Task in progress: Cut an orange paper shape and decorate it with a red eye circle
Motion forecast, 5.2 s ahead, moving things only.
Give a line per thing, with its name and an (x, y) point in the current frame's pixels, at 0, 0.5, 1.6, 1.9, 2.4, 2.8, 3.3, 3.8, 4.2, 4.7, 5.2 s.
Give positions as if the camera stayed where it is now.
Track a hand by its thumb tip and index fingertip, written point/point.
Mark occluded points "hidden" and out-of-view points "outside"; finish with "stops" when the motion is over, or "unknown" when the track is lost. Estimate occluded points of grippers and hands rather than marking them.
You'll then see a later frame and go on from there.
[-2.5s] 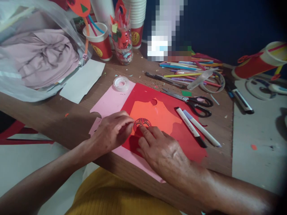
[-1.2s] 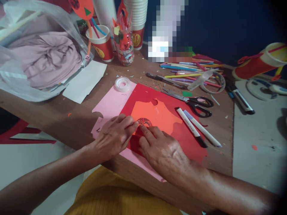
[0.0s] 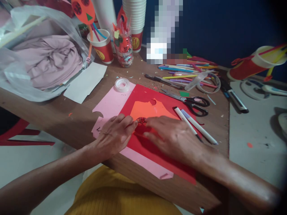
left hand: (129, 127)/(137, 125) (129, 127)/(137, 124) (136, 126)/(134, 128) (136, 126)/(136, 127) (138, 125)/(134, 129) (138, 124)/(134, 129) (138, 124)/(134, 130) (137, 125)/(133, 131) (137, 125)/(133, 130) stops
right hand: (146, 133)/(146, 130) (188, 103)/(184, 105) (151, 141)/(149, 139) (150, 141)/(149, 138) (150, 140)/(149, 138) (150, 141)/(150, 139) (150, 141)/(149, 138) (149, 141)/(152, 141) (149, 140)/(150, 139) (149, 140)/(152, 140) (152, 133)/(150, 134)

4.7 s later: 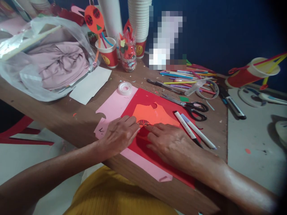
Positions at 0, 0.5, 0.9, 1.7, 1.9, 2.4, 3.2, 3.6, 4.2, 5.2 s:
left hand: (139, 127)/(136, 130) (137, 126)/(135, 131) (137, 126)/(134, 131) (136, 127)/(135, 131) (137, 127)/(134, 131) (137, 127)/(135, 131) (138, 127)/(137, 129) (135, 131)/(138, 128) (135, 132)/(137, 131) (138, 135)/(140, 128)
right hand: (149, 142)/(152, 142) (152, 135)/(151, 136) (153, 134)/(148, 133) (154, 135)/(145, 130) (154, 135)/(146, 130) (152, 133)/(144, 128) (153, 132)/(145, 128) (155, 134)/(147, 129) (155, 133)/(146, 128) (182, 121)/(189, 124)

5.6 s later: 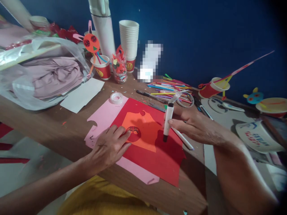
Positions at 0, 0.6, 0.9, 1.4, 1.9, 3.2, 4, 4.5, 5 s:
white marker with black end: (168, 119) (156, 113) (145, 126) (142, 133) (141, 133) (147, 126) (146, 124) stops
black marker cap: (165, 138) (163, 134) (140, 148) (125, 144) stops
left hand: (129, 141)/(130, 134) (130, 142)/(130, 133) (135, 153)/(130, 135) (131, 142)/(127, 137) (128, 141)/(127, 137) (131, 145)/(130, 134) stops
right hand: (170, 121)/(166, 123) (154, 114)/(152, 122) (140, 128)/(140, 138) (133, 137)/(131, 141) (139, 131)/(139, 136) (136, 127)/(135, 123) (136, 126)/(135, 127) stops

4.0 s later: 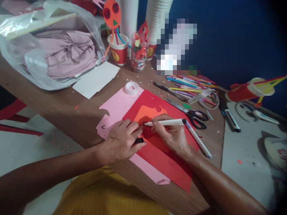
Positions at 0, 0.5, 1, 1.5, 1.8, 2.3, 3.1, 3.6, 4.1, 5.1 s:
white marker with black end: (166, 122) (164, 123) (164, 122) (166, 121) (164, 123) (163, 123) (164, 124) (164, 123) (189, 124) (162, 147)
right hand: (153, 123)/(151, 124) (152, 123)/(150, 124) (153, 122)/(150, 123) (154, 122)/(152, 122) (152, 123)/(150, 124) (152, 122)/(149, 124) (151, 124)/(149, 125) (152, 122)/(150, 122) (175, 115)/(171, 109) (159, 144)/(150, 140)

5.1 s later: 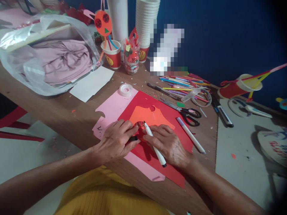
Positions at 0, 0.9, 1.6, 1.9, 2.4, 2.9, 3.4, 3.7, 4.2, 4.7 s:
white marker with black end: (155, 145) (156, 144) (174, 131) (170, 128) (168, 129) (168, 128) (170, 128) (170, 128) (169, 128) (174, 124)
black marker cap: (134, 139) (137, 144) (142, 142) stops
left hand: (139, 139)/(139, 129) (142, 145)/(142, 135) (147, 145)/(146, 132) stops
right hand: (152, 142)/(143, 138) (151, 142)/(143, 138) (161, 127)/(156, 124) (157, 126)/(157, 126) (156, 127)/(157, 128) (155, 127)/(155, 127) (158, 125)/(158, 128) (158, 126)/(158, 128) (157, 126)/(157, 127) (162, 121)/(163, 122)

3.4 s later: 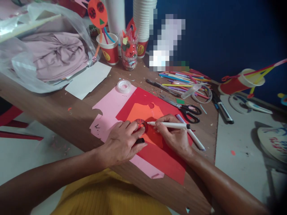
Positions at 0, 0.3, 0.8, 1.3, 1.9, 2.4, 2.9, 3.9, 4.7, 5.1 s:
white marker with black end: (170, 125) (169, 125) (168, 125) (174, 121) (170, 126) (171, 124) (175, 123) (195, 116) (180, 126) (178, 127)
black marker cap: (141, 140) (141, 140) (141, 141) (140, 141) (140, 141) (140, 140) (139, 141) (138, 105) (142, 119) (143, 122)
left hand: (145, 143)/(144, 129) (145, 143)/(145, 129) (145, 143)/(145, 129) (145, 143)/(145, 129) (144, 142)/(144, 129) (145, 142)/(144, 129) (145, 143)/(145, 130) (150, 107)/(153, 106) (149, 123)/(151, 117) (147, 125)/(153, 123)
right hand: (157, 123)/(157, 125) (157, 124)/(157, 126) (156, 123)/(156, 124) (162, 118)/(162, 119) (157, 124)/(159, 126) (159, 122)/(160, 124) (163, 120)/(162, 118) (203, 115)/(185, 109) (175, 122)/(174, 122) (171, 124)/(170, 127)

